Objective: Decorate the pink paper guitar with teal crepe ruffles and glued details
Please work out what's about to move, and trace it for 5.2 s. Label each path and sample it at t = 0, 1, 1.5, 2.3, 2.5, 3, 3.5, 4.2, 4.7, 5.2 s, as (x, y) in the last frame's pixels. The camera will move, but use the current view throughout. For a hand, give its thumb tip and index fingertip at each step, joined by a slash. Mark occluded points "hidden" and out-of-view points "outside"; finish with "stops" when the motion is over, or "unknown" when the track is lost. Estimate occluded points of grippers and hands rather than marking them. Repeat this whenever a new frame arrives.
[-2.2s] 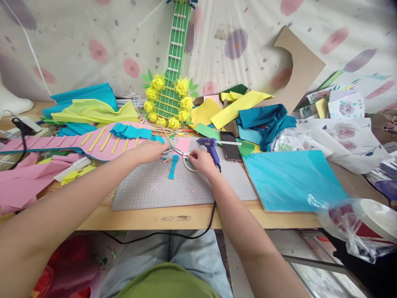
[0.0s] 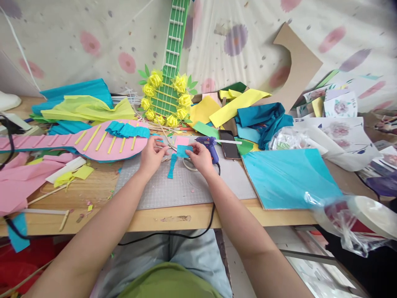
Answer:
purple hot glue gun: (209, 144) (209, 144) (209, 144) (209, 144) (209, 144) (209, 144) (208, 142) (189, 149) stops
small teal crepe paper piece: (184, 151) (186, 151) (181, 158) (181, 162) (180, 166) stops
short thin wooden stick: (165, 147) (166, 151) (168, 153) (174, 156) (175, 153) (169, 151) stops
left hand: (168, 147)/(162, 139) (167, 149)/(164, 148) (169, 149)/(171, 148) (178, 160)/(179, 164) (178, 160)/(179, 149) (171, 153)/(172, 149) (170, 150)/(172, 150) (165, 150)/(166, 148) stops
right hand: (186, 151)/(187, 147) (186, 151)/(186, 150) (183, 153)/(182, 155) (176, 157)/(177, 157) (178, 155)/(178, 157) (192, 151)/(193, 153) (203, 147)/(207, 148) (186, 155)/(193, 161) stops

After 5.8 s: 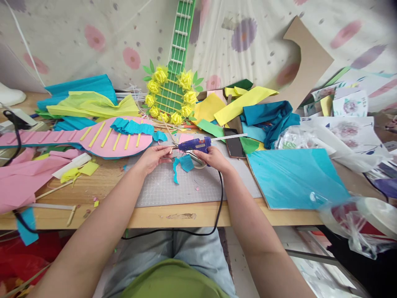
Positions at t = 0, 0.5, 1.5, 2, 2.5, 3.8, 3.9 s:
purple hot glue gun: (197, 145) (205, 139) (214, 142) stops
small teal crepe paper piece: (187, 163) (187, 163) (187, 163) (187, 163) (187, 163) (183, 155) (182, 154)
short thin wooden stick: (172, 150) (172, 150) (175, 149) (177, 149) (188, 153) (177, 151) (177, 150)
left hand: (173, 149)/(173, 149) (173, 150)/(174, 149) (178, 147)/(172, 150) (179, 147)/(176, 151) (187, 157)/(187, 155) (183, 158)/(180, 148) (181, 159)/(178, 148)
right hand: (193, 152)/(198, 157) (200, 144)/(202, 148) (193, 151)/(201, 143) (176, 154)/(184, 141) (191, 146)/(200, 136) (184, 159)/(178, 149) (183, 160)/(175, 150)

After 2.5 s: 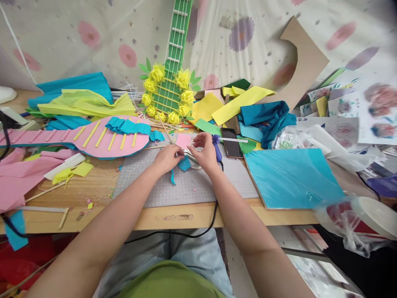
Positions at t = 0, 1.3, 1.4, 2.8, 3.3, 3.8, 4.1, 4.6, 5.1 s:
small teal crepe paper piece: (184, 164) (180, 155) (179, 155) (183, 163) stops
short thin wooden stick: (185, 153) (174, 151) (174, 151) (176, 148) (178, 148) stops
left hand: (184, 157)/(184, 155) (180, 158)/(177, 148) (179, 159)/(176, 148) (181, 156)/(176, 136) (176, 157)/(177, 135) (178, 152)/(177, 143) (179, 154)/(179, 146) (181, 157)/(174, 147) (180, 157)/(170, 149)
right hand: (189, 146)/(197, 136) (181, 159)/(175, 149) (181, 160)/(172, 150) (183, 150)/(184, 143) (178, 153)/(182, 146) stops

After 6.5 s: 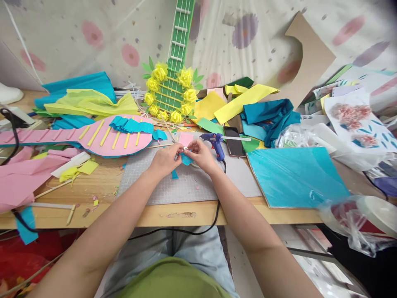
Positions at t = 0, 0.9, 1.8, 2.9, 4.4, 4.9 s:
small teal crepe paper piece: (186, 159) (186, 158) (185, 153) (171, 145) (178, 150) (181, 153)
short thin wooden stick: (184, 150) (183, 150) (180, 150) (167, 143) (174, 148) (180, 149)
left hand: (178, 156)/(183, 150) (182, 153)/(182, 149) (182, 153)/(183, 150) (169, 145)/(168, 141) (179, 151)/(177, 147) (182, 155)/(184, 151)
right hand: (183, 151)/(189, 148) (184, 154)/(190, 148) (184, 151)/(188, 146) (185, 163)/(193, 158) (197, 152)/(197, 148) (182, 151)/(183, 143)

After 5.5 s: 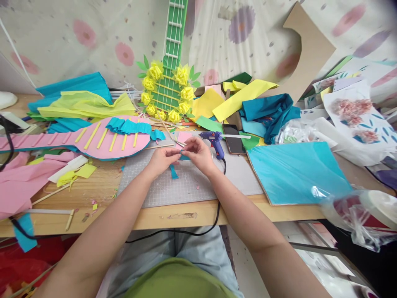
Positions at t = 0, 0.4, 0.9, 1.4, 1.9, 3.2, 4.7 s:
right hand: (181, 152)/(186, 143) (183, 150)/(188, 147) (187, 151)/(183, 152) (183, 146)/(189, 142) stops

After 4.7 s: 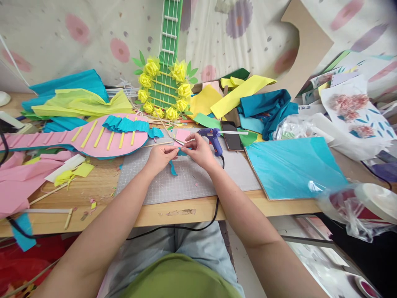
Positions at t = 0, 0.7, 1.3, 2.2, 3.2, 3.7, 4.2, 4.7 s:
purple hot glue gun: (212, 136) (212, 136) (212, 136) (212, 136) (212, 136) (212, 136) (211, 134) (195, 140)
small teal crepe paper piece: (181, 151) (180, 151) (180, 151) (177, 147) (179, 146) (171, 144) (173, 146) (169, 145)
short thin wooden stick: (179, 147) (178, 147) (178, 146) (174, 145) (174, 145) (168, 144) (169, 145) (166, 146)
left hand: (182, 150)/(182, 148) (180, 148)/(180, 148) (182, 148)/(182, 144) (175, 143)/(173, 143) (178, 144)/(176, 145) (169, 140)/(167, 143) (172, 143)/(169, 144) (167, 145)/(166, 145)
right hand: (181, 149)/(187, 142) (183, 150)/(185, 142) (182, 149)/(186, 140) (178, 150)/(184, 138) (178, 153)/(183, 140) (211, 156)/(218, 160) (208, 140)/(211, 141) (193, 149)/(193, 146)

